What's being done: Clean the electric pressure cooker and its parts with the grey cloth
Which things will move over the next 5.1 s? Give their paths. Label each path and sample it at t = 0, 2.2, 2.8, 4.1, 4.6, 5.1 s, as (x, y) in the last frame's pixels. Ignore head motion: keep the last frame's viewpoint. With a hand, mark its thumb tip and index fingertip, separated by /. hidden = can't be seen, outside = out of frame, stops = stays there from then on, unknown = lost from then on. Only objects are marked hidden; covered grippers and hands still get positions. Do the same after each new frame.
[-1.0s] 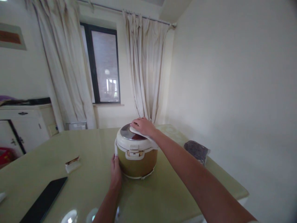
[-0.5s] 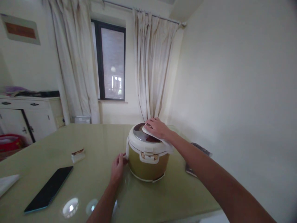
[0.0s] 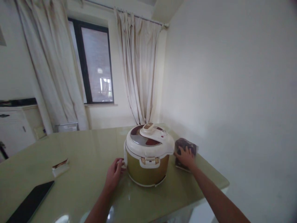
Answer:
grey patterned cloth: (186, 152) hidden (167, 149) (137, 154) (124, 164) (168, 180)
left hand: (122, 160)/(124, 161) (121, 159)/(124, 164) (126, 162)/(125, 154) unknown

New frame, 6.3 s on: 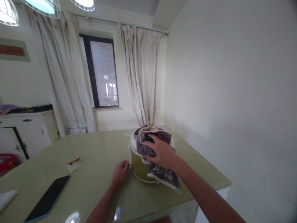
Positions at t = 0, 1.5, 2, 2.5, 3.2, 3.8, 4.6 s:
grey patterned cloth: (159, 155) (141, 182) (172, 169) (166, 142) (172, 154) (165, 150) (170, 137)
right hand: (145, 158)/(142, 145) (139, 193)/(132, 189) (169, 168)/(166, 164) (157, 130)/(158, 129) (169, 149)/(164, 139) (159, 141)/(157, 136) (159, 126)/(157, 127)

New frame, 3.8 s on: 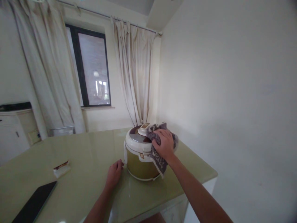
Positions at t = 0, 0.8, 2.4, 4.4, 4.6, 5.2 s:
grey patterned cloth: (161, 147) (165, 135) (126, 160) (169, 160) (167, 152) (162, 130)
left hand: (121, 160)/(124, 167) (123, 160)/(125, 168) (115, 165)/(115, 162) (119, 161)/(120, 162) stops
right hand: (155, 139)/(153, 134) (154, 125)/(152, 125) (113, 169)/(108, 171) (165, 140)/(161, 137) unknown

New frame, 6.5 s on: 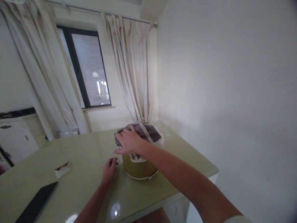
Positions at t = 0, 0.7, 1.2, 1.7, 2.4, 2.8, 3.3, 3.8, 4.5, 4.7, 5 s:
grey patterned cloth: (141, 136) (149, 144) (156, 146) (155, 151) (153, 157) (152, 158) (146, 156) (156, 159) (160, 152) (161, 151) (162, 149)
left hand: (116, 158)/(117, 160) (140, 120)/(141, 121) (146, 121)/(143, 129) (144, 128)/(145, 123) (139, 126)/(143, 123) (134, 123)/(140, 123) (131, 120)/(141, 124) (136, 124)/(142, 124) (139, 127)/(143, 123) stops
right hand: (112, 153)/(116, 138) (122, 145)/(124, 137) (141, 140)/(143, 133) unknown

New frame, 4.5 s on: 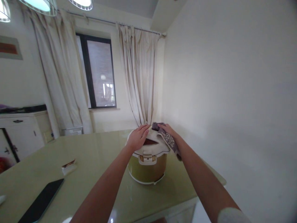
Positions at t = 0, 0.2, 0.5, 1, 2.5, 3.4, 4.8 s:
grey patterned cloth: (167, 158) (167, 156) (168, 155) (155, 171) (140, 175) (150, 182) (158, 190)
left hand: (148, 130)/(150, 126) (148, 130)/(150, 127) (148, 130)/(151, 127) (142, 126)/(147, 126) (144, 121)/(146, 127) (146, 128)/(146, 127) (145, 130)/(142, 124)

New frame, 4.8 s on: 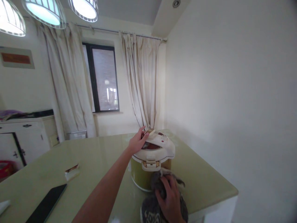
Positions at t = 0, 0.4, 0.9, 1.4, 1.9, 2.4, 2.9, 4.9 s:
grey patterned cloth: (162, 198) (161, 192) (157, 191) (160, 189) (156, 191) (163, 171) (164, 169) (173, 151)
left hand: (148, 133)/(145, 127) (148, 133)/(145, 127) (147, 133)/(145, 127) (147, 133)/(146, 127) (147, 133)/(145, 127) (144, 130)/(146, 127) stops
right hand: (159, 185)/(160, 175) (152, 184)/(153, 176) (147, 188)/(145, 180) (160, 178)/(161, 171) (147, 183)/(141, 177) (154, 153)/(148, 149) (154, 158)/(150, 153) (167, 132)/(165, 132)

